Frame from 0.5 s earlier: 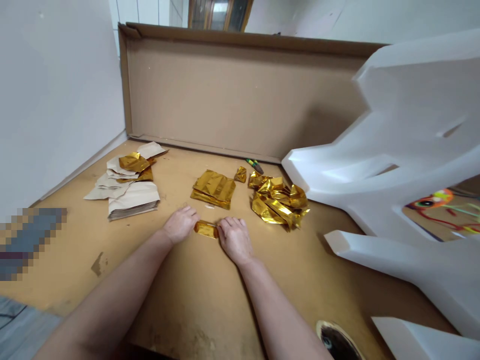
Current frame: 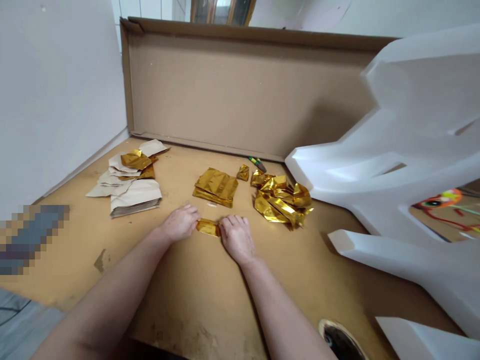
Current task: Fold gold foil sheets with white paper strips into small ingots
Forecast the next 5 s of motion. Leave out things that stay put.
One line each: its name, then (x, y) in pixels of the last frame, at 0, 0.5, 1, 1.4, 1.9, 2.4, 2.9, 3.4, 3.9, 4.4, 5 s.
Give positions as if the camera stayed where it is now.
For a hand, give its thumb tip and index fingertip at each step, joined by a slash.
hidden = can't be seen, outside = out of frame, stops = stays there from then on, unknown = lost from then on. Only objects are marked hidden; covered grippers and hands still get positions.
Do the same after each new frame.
left hand: (194, 221)/(196, 224) (198, 230)/(198, 224) (198, 230)/(196, 225) (199, 226)/(204, 227) (204, 230)/(210, 228) (205, 231)/(210, 227) (204, 230)/(207, 223) (204, 230)/(206, 226) (204, 230)/(202, 227) stops
right hand: (222, 222)/(219, 227) (222, 224)/(219, 229) (221, 232)/(218, 229) (219, 233)/(217, 228) (220, 233)/(217, 229) (207, 238)/(204, 220) (215, 238)/(210, 222) (207, 238)/(205, 218) (220, 236)/(214, 225) (229, 237)/(223, 227) (225, 235)/(216, 225)

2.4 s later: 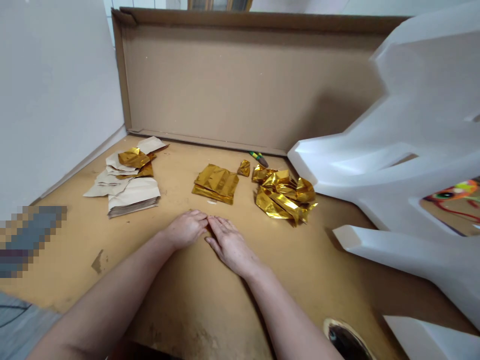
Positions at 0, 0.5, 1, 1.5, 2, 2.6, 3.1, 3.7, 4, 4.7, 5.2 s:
gold foil sheet with white paper backing: (209, 226) (209, 226) (208, 225) (210, 225) (211, 224) (210, 225) (209, 226) (210, 221) (210, 217) stops
left hand: (205, 229)/(210, 225) (204, 228)/(207, 221) (204, 227)/(206, 224) (204, 228)/(202, 224) (203, 228)/(198, 223) (203, 229)/(198, 224) (201, 227)/(197, 223) (196, 218)/(199, 220) (192, 213)/(195, 210) (206, 227)/(207, 229) (209, 236)/(211, 227)
right hand: (207, 236)/(204, 217) (215, 235)/(210, 220) (207, 236)/(205, 216) (220, 233)/(214, 223) (230, 234)/(223, 224) (225, 233)/(216, 222) (216, 237)/(217, 229) (221, 221)/(219, 225) (222, 219)/(226, 228) (213, 220)/(216, 221) (218, 221)/(220, 223)

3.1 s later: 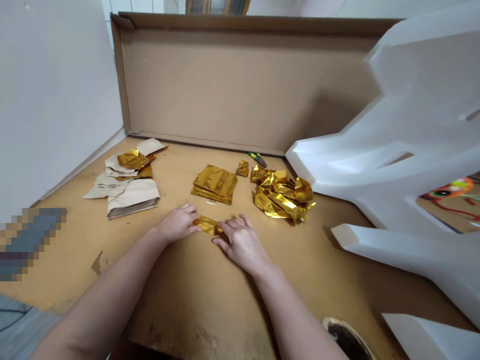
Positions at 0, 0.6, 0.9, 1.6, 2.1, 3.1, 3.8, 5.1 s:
gold foil sheet with white paper backing: (209, 226) (209, 222) (209, 217) stops
left hand: (200, 228)/(196, 223) (196, 218)/(198, 221) (192, 213)/(194, 211) (205, 227)/(206, 230) (209, 236)/(210, 227) (221, 252)/(219, 221) (221, 258)/(215, 217) (223, 250)/(213, 213)
right hand: (215, 237)/(216, 229) (220, 221)/(218, 225) (221, 219)/(225, 228) (212, 221)/(215, 221) (217, 221)/(219, 224) (230, 227)/(229, 228) (203, 234)/(208, 213) (201, 235)/(207, 214)

